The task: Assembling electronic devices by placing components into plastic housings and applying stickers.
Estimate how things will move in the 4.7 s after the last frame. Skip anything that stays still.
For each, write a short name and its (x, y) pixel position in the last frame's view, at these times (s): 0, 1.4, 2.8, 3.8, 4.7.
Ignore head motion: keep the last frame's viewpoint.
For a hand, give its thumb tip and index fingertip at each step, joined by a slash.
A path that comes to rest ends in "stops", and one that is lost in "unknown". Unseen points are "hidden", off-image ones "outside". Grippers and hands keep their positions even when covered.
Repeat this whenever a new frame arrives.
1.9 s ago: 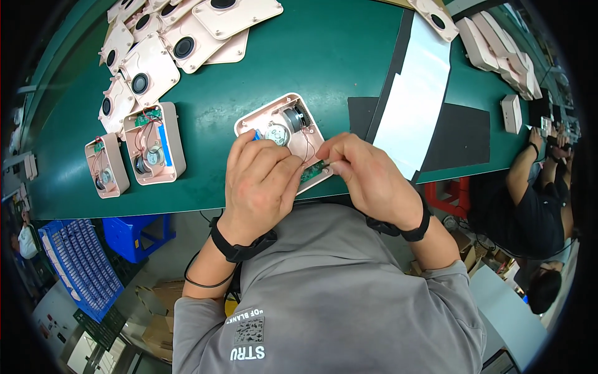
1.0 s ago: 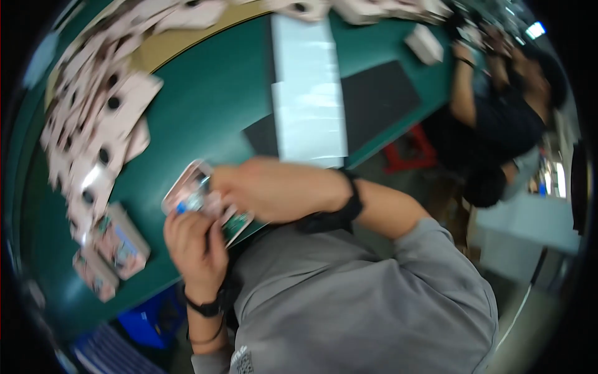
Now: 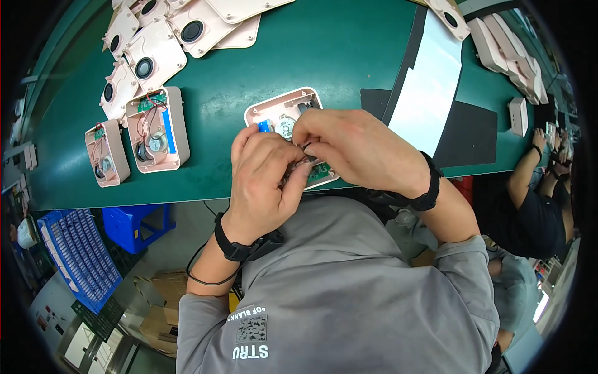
pink speaker housing with blue battery: (291, 138) (294, 141) (291, 143) (321, 119) (324, 131)
small black tape strip: (306, 151) (308, 156) (304, 158) (333, 133) (334, 130)
left hand: (302, 162)/(300, 158) (300, 164)/(298, 160) (294, 167)/(297, 158) (302, 152)/(285, 85) (312, 142)/(297, 90)
right hand: (310, 148)/(311, 139) (318, 155)/(313, 149) (317, 163)/(314, 156) (355, 88)/(361, 77) (339, 156)/(334, 146)

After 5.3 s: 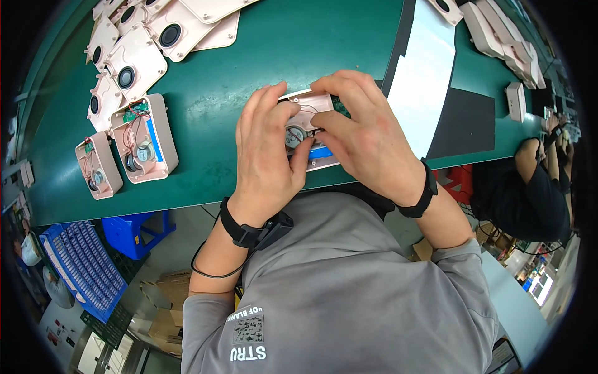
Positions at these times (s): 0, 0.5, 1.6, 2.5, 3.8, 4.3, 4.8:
pink speaker housing with blue battery: (310, 131) (314, 128) (313, 127) (300, 123) (315, 128) stops
pink cover plate with vent: (217, 4) (217, 4) (217, 4) (217, 4) (217, 4) (217, 4) outside
left hand: (303, 138)/(298, 102) (301, 138)/(317, 123) (302, 138)/(319, 122) (293, 134)/(303, 122) (309, 142)/(323, 128) (306, 145)/(321, 128) (304, 142)/(317, 121)
right hand: (324, 136)/(321, 122) (357, 138)/(358, 117) (351, 142)/(345, 131) (325, 144)/(326, 134) (340, 147)/(341, 139) (348, 149)/(346, 140) (218, 15)/outside

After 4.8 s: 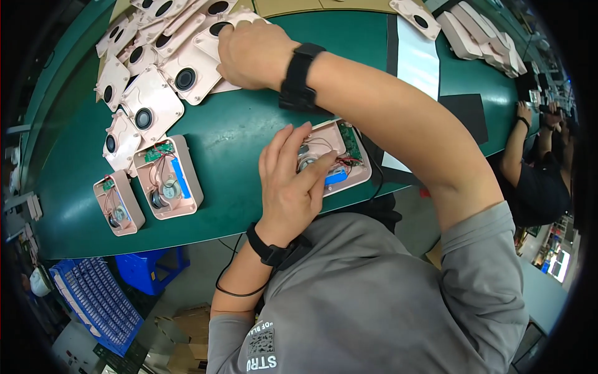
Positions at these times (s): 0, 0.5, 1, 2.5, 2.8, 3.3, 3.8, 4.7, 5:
pink speaker housing with blue battery: (327, 159) (320, 161) (316, 156) (316, 170) (324, 169) (484, 124) (506, 106) stops
pink speaker housing with blue battery: (167, 178) (167, 178) (167, 178) (167, 178) (167, 178) (165, 178) (207, 172) (282, 138) (285, 136)
pink cover plate with vent: (231, 37) (397, 116) (333, 175) (318, 165) (326, 166) (488, 123) (509, 105) stops
left hand: (319, 171)/(328, 151) (307, 179)/(285, 147) (299, 215)/(292, 210) (331, 215)/(328, 161) (327, 213)/(324, 160) (188, 190)/(163, 184) (227, 202)/(217, 200) (289, 181)/(286, 174) (294, 182)/(290, 173)
right hand: (224, 59)/(241, 39) (437, 123)/(427, 87) (381, 173)/(366, 146) (330, 163)/(344, 157) (328, 167)/(343, 161) (499, 136)/(484, 142) (411, 117)/(408, 109) (383, 87)/(384, 85) (387, 87)/(390, 83)

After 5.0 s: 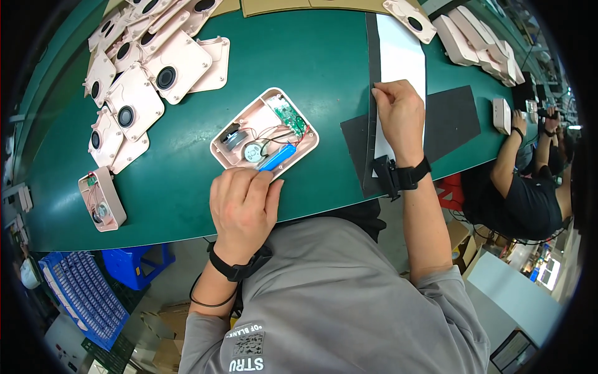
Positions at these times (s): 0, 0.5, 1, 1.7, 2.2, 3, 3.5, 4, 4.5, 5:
pink speaker housing with blue battery: (264, 137) (263, 139) (263, 153) (262, 169) (253, 176) (268, 168) stops
small black tape strip: (374, 86) (379, 90) (319, 109) (314, 166) (277, 184) (295, 180) (297, 182) (287, 184) stops
left hand: (273, 183)/(268, 175) (305, 168)/(297, 141) (270, 197)/(280, 182) (285, 186)/(279, 180) (275, 193)/(273, 188) (287, 193)/(284, 192) (278, 193)/(278, 192) (285, 194)/(279, 194) (282, 189)/(278, 190) (282, 192)/(279, 189)
right hand: (377, 89)/(380, 86) (383, 93)/(383, 96) (328, 106)/(330, 109) (322, 159)/(325, 162) (286, 178)/(283, 173) (303, 173)/(298, 169) (304, 176)/(297, 172) (293, 178)/(295, 172) stops

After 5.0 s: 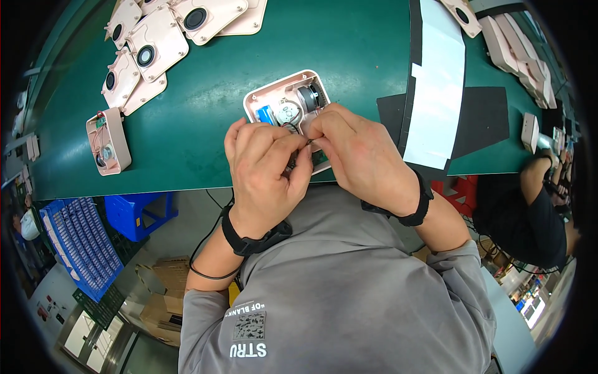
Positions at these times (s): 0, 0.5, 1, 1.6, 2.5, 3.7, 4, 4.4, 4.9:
pink speaker housing with blue battery: (292, 125) (293, 126) (291, 128) (291, 129) (295, 119) (311, 106) (314, 106) (314, 108) (319, 105)
small black tape strip: (309, 141) (310, 144) (309, 148) (305, 148) (307, 130) (324, 104) (324, 104) (324, 104) hidden
left hand: (303, 152)/(300, 147) (304, 152)/(302, 146) (301, 157)/(300, 149) (296, 155)/(297, 146) (304, 156)/(296, 137) (305, 114)/(295, 65) (306, 116)/(307, 75) (306, 114)/(310, 76) (305, 113)/(323, 102)
right hand: (321, 141)/(319, 134) (323, 143)/(321, 138) (320, 146)/(315, 140) (318, 148)/(316, 141) (350, 119)/(343, 107) (326, 129)/(326, 119) (325, 124)/(327, 113) (332, 109)/(332, 94) (355, 130)/(357, 114)

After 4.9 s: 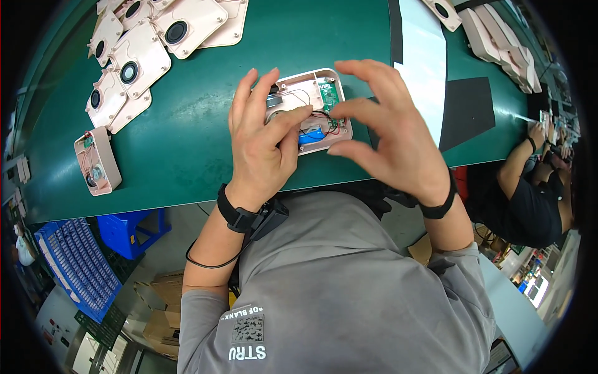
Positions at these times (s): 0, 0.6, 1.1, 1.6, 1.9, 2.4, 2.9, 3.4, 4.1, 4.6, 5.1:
pink speaker housing with blue battery: (304, 112) (300, 114) (296, 113) (300, 114) (299, 114) (300, 116) (311, 123) (308, 118) (316, 128) (305, 118) (301, 112)
pink cover plate with vent: (190, 23) (190, 23) (190, 23) (190, 23) (190, 23) (190, 23) (187, 24) outside (357, 46) (327, 147) (306, 137)
left hand: (291, 121)/(308, 109) (293, 120)/(309, 109) (298, 125)/(310, 112) (299, 126)/(307, 112) (301, 124)/(309, 110) (308, 121)/(307, 112) (317, 129)/(314, 121) (317, 129)/(313, 124) (315, 151)/(287, 100) (277, 171)/(267, 166) (262, 151)/(258, 157)
right hand: (341, 135)/(343, 119) (319, 119)/(326, 111) (320, 123)/(320, 114) (341, 127)/(343, 109) (326, 125)/(327, 110) (321, 136)/(325, 123) (222, 29)/(244, 13) (331, 5)/outside (381, 46)/(392, 27) (367, 132)/(356, 108) (347, 122)/(342, 102)

